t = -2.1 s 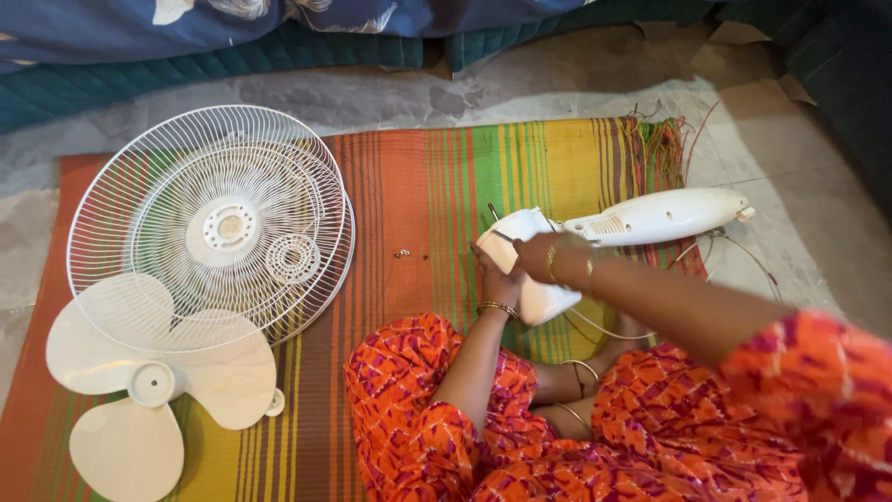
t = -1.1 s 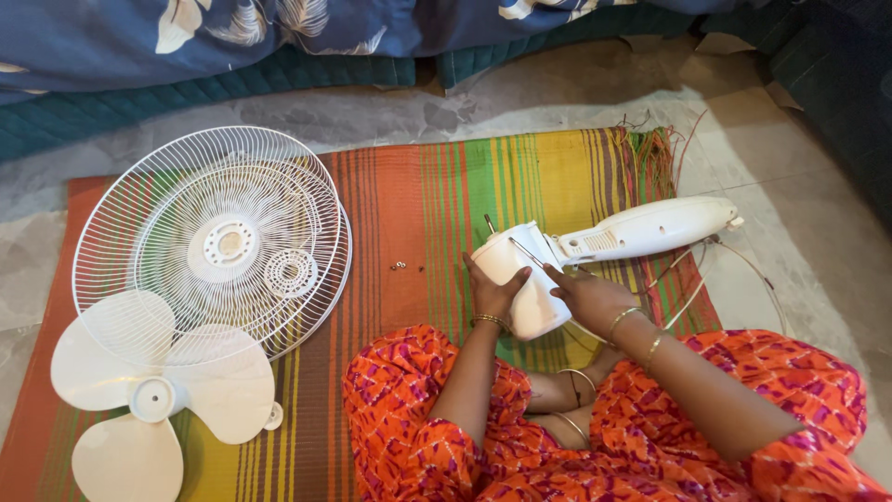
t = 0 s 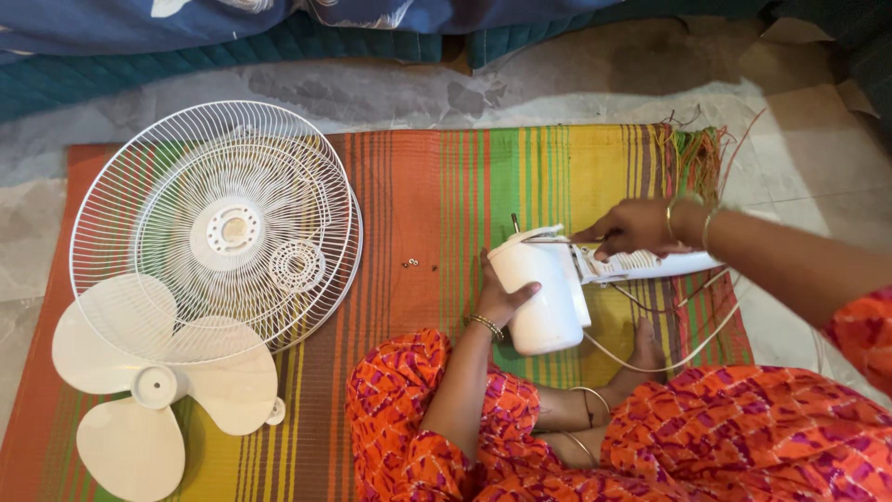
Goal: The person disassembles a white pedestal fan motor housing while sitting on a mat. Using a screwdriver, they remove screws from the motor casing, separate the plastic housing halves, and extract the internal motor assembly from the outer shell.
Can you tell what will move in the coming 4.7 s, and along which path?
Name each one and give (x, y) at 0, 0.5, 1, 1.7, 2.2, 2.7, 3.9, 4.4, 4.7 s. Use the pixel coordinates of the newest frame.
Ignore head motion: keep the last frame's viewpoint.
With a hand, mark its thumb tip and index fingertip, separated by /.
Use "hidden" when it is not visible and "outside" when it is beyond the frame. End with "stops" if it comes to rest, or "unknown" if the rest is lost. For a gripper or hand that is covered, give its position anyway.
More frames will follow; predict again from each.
white fan motor housing with control column: (606, 264) (604, 264) (584, 269) (599, 259) (634, 268) (640, 262) (545, 242) (551, 250) (559, 259)
red-handled screwdriver: (583, 238) (568, 235) (570, 246) (584, 263) (487, 297) (621, 267) (561, 303) (566, 299) (580, 327)
round white vented motor cover: (530, 234) (526, 234) (524, 228) (530, 234) (555, 250) (547, 245) (494, 310) (503, 309) (515, 321)
left hand: (537, 287)/(480, 252) (537, 287)/(492, 244) (534, 284)/(486, 249) (544, 287)/(486, 250) (556, 290)/(524, 251) (519, 255)/(499, 254) (455, 318)/(470, 285) (471, 272)/(476, 273) (519, 262)/(497, 278)
right hand: (595, 262)/(572, 243) (588, 256)/(553, 241) (573, 268)/(548, 247) (593, 285)/(560, 254) (510, 286)/(498, 272) (590, 277)/(611, 261) (552, 345)/(530, 268) (560, 341)/(545, 272) (563, 367)/(557, 285)

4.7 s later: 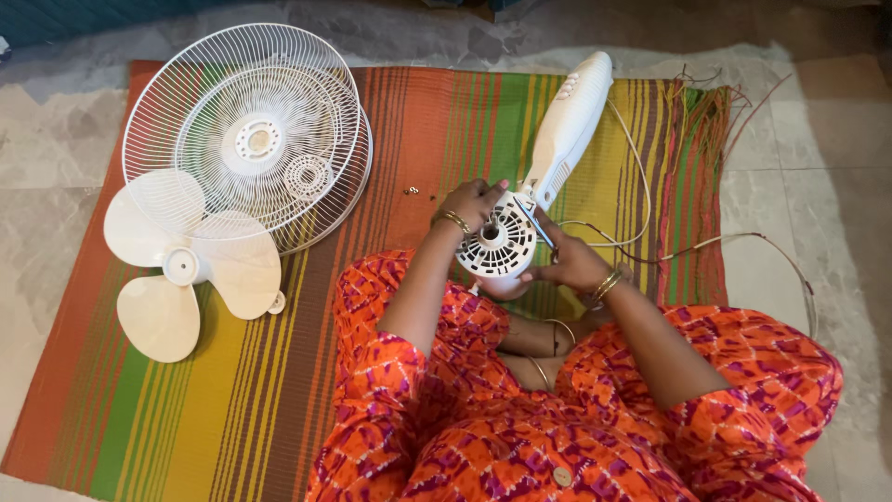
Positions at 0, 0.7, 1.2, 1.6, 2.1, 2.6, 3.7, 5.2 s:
white fan motor housing with control column: (544, 184) (553, 193) (552, 196) (548, 196) (552, 195) (552, 201) (558, 195) (578, 202)
red-handled screwdriver: (548, 241) (583, 269) (587, 269) (610, 259) (578, 227) stops
round white vented motor cover: (496, 240) (507, 260) (511, 262) (512, 257) (518, 259) (514, 269) (518, 256) (555, 288)
left hand: (506, 184)/(488, 202) (496, 184)/(495, 207) (498, 207)/(482, 226) (501, 211)/(479, 225) (506, 213)/(479, 229) (505, 216)/(479, 235) (528, 298)/(464, 231) (555, 318)/(531, 261)
right hand: (531, 282)/(540, 211) (538, 268)/(543, 252) (549, 261)/(550, 252) (585, 232)/(606, 233) (544, 261)/(550, 251) (539, 266)/(541, 259) (551, 257)/(553, 257) (484, 284)/(510, 265)

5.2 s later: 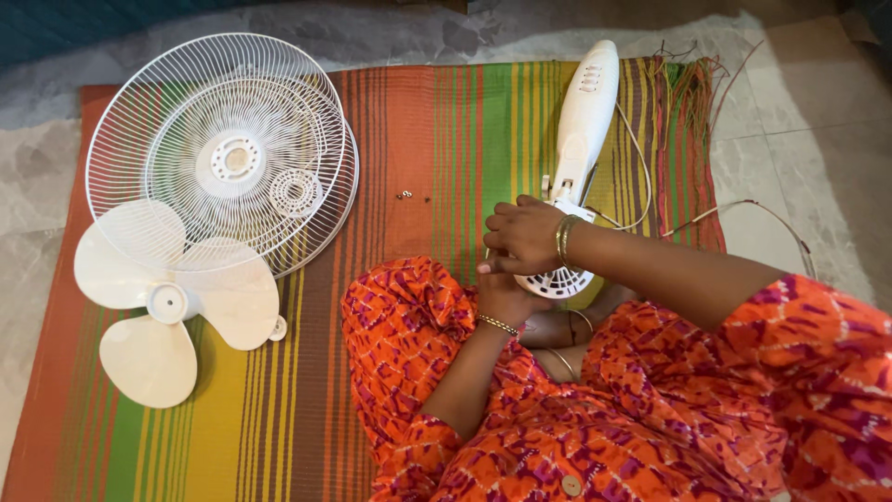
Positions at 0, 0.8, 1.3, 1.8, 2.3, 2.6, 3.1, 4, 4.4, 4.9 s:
white fan motor housing with control column: (570, 181) (570, 174) (565, 149) (557, 158) (560, 160) (557, 159) (562, 154) (577, 179) (569, 179) (567, 175)
red-handled screwdriver: (581, 204) (581, 204) (581, 204) (581, 204) hidden hidden hidden (581, 216) (625, 221) (596, 302)
round white vented motor cover: (556, 269) (561, 263) (541, 245) (527, 244) (524, 246) (523, 246) (531, 244) (546, 241) (523, 226) (511, 213)
left hand: (556, 300)/(527, 245) (554, 299)/(532, 256) (552, 290)/(492, 219) (546, 283)/(489, 220) (545, 284)/(497, 219) (545, 286)/(487, 215) (543, 289)/(491, 215) (566, 272)/(535, 193) (541, 213)/(525, 179) (522, 193)/(514, 167)
right hand: (487, 273)/(508, 252) (484, 265)/(510, 258) (507, 205)/(527, 205) (513, 202)/(527, 199) (512, 200)/(525, 197) (512, 200)/(532, 191) (530, 196)/(555, 169) (570, 221)/(586, 220) (613, 202)/(603, 207) (571, 289)/(575, 285)

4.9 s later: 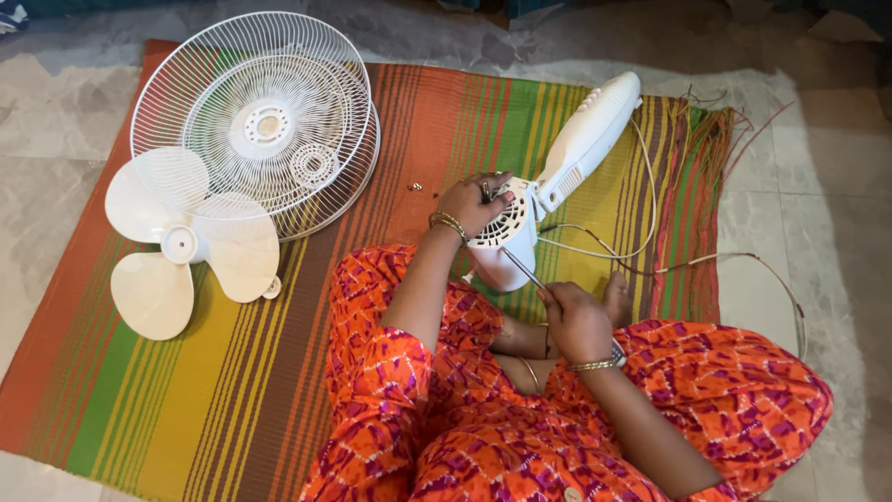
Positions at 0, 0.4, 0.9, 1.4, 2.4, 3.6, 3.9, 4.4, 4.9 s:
white fan motor housing with control column: (559, 185) (557, 182) (556, 181) (556, 197) (554, 195) (575, 193) (578, 202) (571, 210) (531, 192)
red-handled screwdriver: (557, 304) (547, 297) (543, 295) (547, 294) (566, 263) (671, 247) (671, 247) (671, 247) (656, 230)
round white vented motor cover: (502, 213) (499, 211) (495, 210) (484, 238) (496, 237) (539, 270) (555, 286) (562, 289) (511, 263)
left hand: (514, 195)/(512, 171) (512, 192)/(511, 170) (504, 190)/(505, 171) (485, 217)/(491, 206) (486, 221)/(491, 207) (543, 245)/(525, 199) (561, 256)/(536, 204) (568, 280)/(543, 231) (515, 242)/(488, 217)
right hand: (543, 292)/(549, 290) (536, 293)/(541, 289) (529, 284)/(531, 279) (524, 286)/(527, 287) (531, 266)/(546, 268) (548, 248)/(568, 220) (567, 258)/(581, 239) (665, 216)/(675, 204) (649, 225)/(662, 219)

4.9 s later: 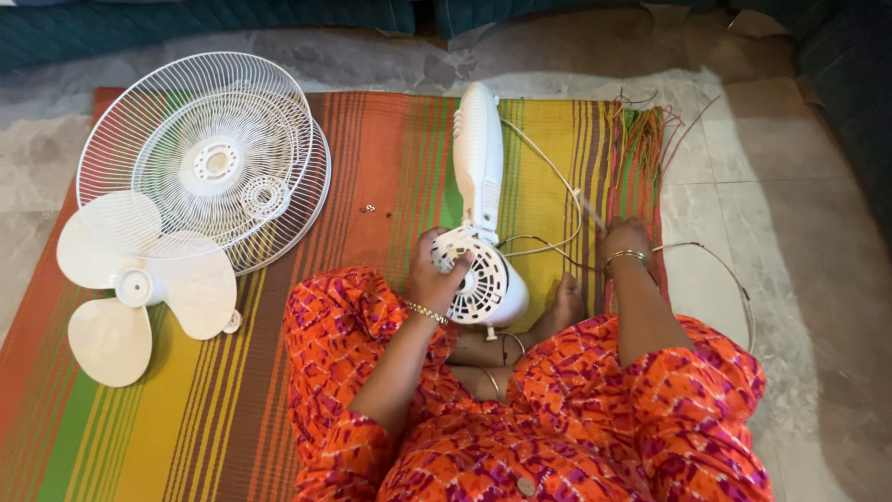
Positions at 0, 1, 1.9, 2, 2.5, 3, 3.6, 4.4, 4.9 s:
white fan motor housing with control column: (481, 206) (515, 182) (435, 140) (443, 133) (434, 134) (432, 134) (431, 129) stops
red-handled screwdriver: (609, 234) (560, 303) (534, 211) (544, 210) (524, 279) (530, 257) (528, 237) (526, 234) (562, 243)
round white vented motor cover: (468, 276) (522, 248) (480, 201) (493, 186) (494, 183) (497, 167) (501, 160) (499, 156) (503, 150)
left hand: (470, 256)/(443, 233) (507, 198)/(508, 183) (450, 173)/(456, 163) (460, 160)/(462, 152) (489, 150)/(488, 132) (495, 133)/(489, 142) (497, 126)/(492, 134) (495, 123)/(488, 134) (491, 115)/(487, 121)
right hand: (603, 229)/(615, 223) (542, 269)/(551, 264) (502, 201)/(508, 168) (526, 188)/(531, 179) (515, 270)/(516, 273) (519, 248)/(522, 244) (515, 228)/(519, 227) (515, 224)/(518, 228) (533, 218)/(541, 228)

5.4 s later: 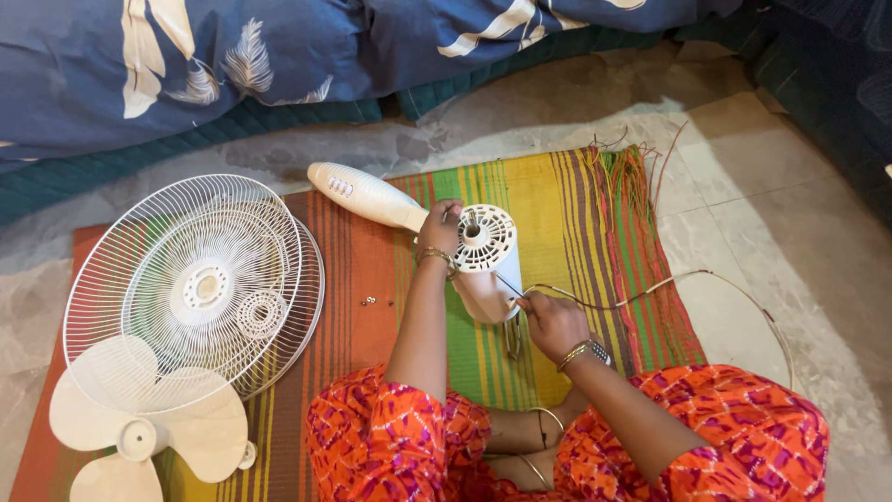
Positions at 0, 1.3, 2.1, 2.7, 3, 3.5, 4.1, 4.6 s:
white fan motor housing with control column: (410, 216) (441, 215) (445, 217) (442, 225) (439, 221) (441, 224) (441, 213) (441, 216)
red-handled screwdriver: (549, 315) (585, 210) (619, 190) (641, 177) (635, 194) (660, 247) stops
round white vented motor cover: (479, 237) (514, 199) (517, 194) (521, 190) (514, 185) (514, 185) (528, 171) (566, 109)
left hand: (457, 209)/(456, 203) (536, 257)/(484, 209) (548, 255)/(492, 207) (547, 257)/(494, 209) (542, 260)/(490, 212) (540, 261)/(490, 218) (538, 266)/(495, 221) (536, 269)/(496, 224)
right hand: (521, 301)/(531, 306) (557, 236)/(554, 219) (548, 223)/(549, 222) (566, 204)/(565, 203) (586, 214)/(589, 216) (547, 188)/(559, 161) (558, 173)/(563, 167) (586, 129)/(585, 130)

